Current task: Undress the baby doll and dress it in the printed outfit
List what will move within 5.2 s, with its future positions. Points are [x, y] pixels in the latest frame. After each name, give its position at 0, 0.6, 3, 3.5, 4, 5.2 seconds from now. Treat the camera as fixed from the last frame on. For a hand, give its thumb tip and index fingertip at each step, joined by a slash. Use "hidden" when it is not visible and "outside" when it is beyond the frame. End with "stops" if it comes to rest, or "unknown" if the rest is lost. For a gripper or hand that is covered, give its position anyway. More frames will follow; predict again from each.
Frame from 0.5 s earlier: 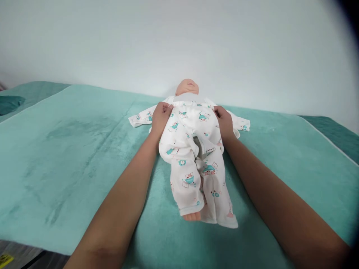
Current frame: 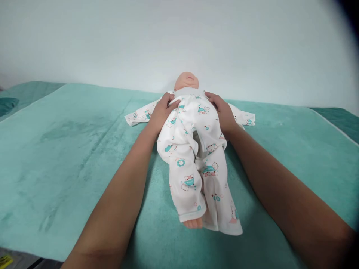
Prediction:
white printed baby pants: [196, 153] [197, 149] [208, 145] [192, 147] [200, 174] [201, 180]
left hand: [180, 101]/[174, 105] [171, 97]/[168, 98] [180, 116]/[184, 113] [167, 122]/[172, 120] [177, 209]/[178, 190] [147, 191]/[151, 181]
right hand: [208, 105]/[207, 108] [209, 101]/[210, 101] unknown

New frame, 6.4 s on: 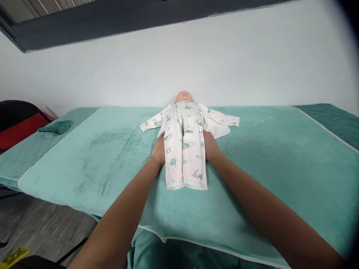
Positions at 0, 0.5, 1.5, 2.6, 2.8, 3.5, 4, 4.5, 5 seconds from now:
white printed baby pants: [184, 146] [185, 145] [181, 155] stops
white printed baby shirt: [184, 110] [184, 110] [186, 115] [181, 118] [180, 120] [179, 125] [185, 127] stops
left hand: [175, 144]/[177, 136] [171, 143]/[176, 141] [155, 141]/[156, 137] [154, 130]/[154, 133] [151, 129]/[153, 133] [166, 119]/[170, 122] [176, 106]/[182, 104] [178, 101]/[179, 103] [178, 101]/[179, 103]
right hand: [195, 140]/[192, 140] [194, 144]/[191, 142] [217, 130]/[218, 126] [184, 111]/[188, 119] [184, 106]/[186, 114] [184, 107]/[187, 106] [186, 104]/[189, 109] [186, 100]/[186, 104] [181, 104]/[186, 105]

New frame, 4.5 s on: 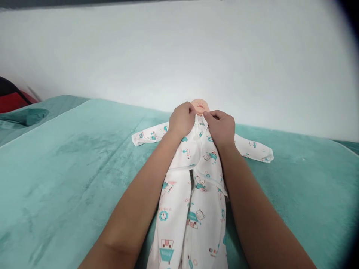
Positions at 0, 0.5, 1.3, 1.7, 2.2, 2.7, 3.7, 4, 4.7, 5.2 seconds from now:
left hand: [193, 111]/[195, 114] [193, 111]/[195, 114] [197, 112]/[198, 115] [198, 112]/[199, 113] [197, 111]/[198, 112] [195, 113]/[197, 113] [199, 116]/[200, 111] [196, 118]/[198, 110] [196, 118]/[197, 111] [200, 114]/[199, 110]
right hand: [206, 112]/[204, 118] [198, 117]/[203, 119] [207, 112]/[205, 110] [204, 115]/[202, 112] [203, 116]/[198, 114] [201, 118]/[198, 113] [198, 119]/[198, 110] [197, 122]/[200, 110] [202, 118]/[198, 114] [203, 119]/[197, 115]

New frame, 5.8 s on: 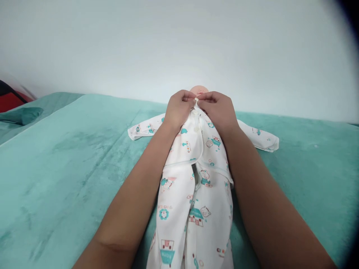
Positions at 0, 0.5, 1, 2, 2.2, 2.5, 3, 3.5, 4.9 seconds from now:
white printed baby shirt: [199, 140] [196, 134] [191, 136] [193, 133] [193, 134] [193, 134] [192, 131] [189, 132] [193, 132]
left hand: [193, 103]/[196, 98] [193, 110]/[196, 116] [187, 121]/[190, 121] [189, 119]/[192, 123] [194, 117]/[190, 126] [191, 122]/[189, 129] [186, 137]/[192, 135] [190, 176]/[194, 142] [189, 138]/[194, 140]
right hand: [201, 103]/[199, 100] [195, 126]/[199, 122] [197, 120]/[197, 127] [192, 124]/[196, 121] [192, 125]/[195, 121] [195, 126]/[197, 120] [203, 147]/[202, 143] [201, 163]/[203, 159] [201, 151]/[198, 142]

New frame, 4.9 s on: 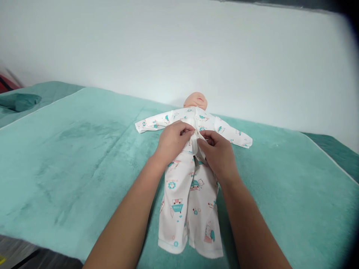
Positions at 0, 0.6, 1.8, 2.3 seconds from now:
white printed baby shirt: [195, 127] [195, 127] [195, 127] [196, 136]
left hand: [192, 131]/[195, 133] [193, 132]/[195, 133] [191, 134]/[192, 128] [156, 181]/[159, 183]
right hand: [200, 140]/[197, 135] [199, 140]/[197, 135] [198, 139]/[196, 134] [213, 174]/[211, 172]

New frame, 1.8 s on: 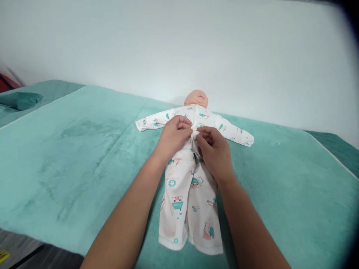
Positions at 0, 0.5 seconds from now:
white printed baby shirt: [195, 125] [196, 133]
left hand: [191, 132]/[192, 125] [156, 179]/[160, 181]
right hand: [199, 137]/[197, 132] [213, 172]/[211, 170]

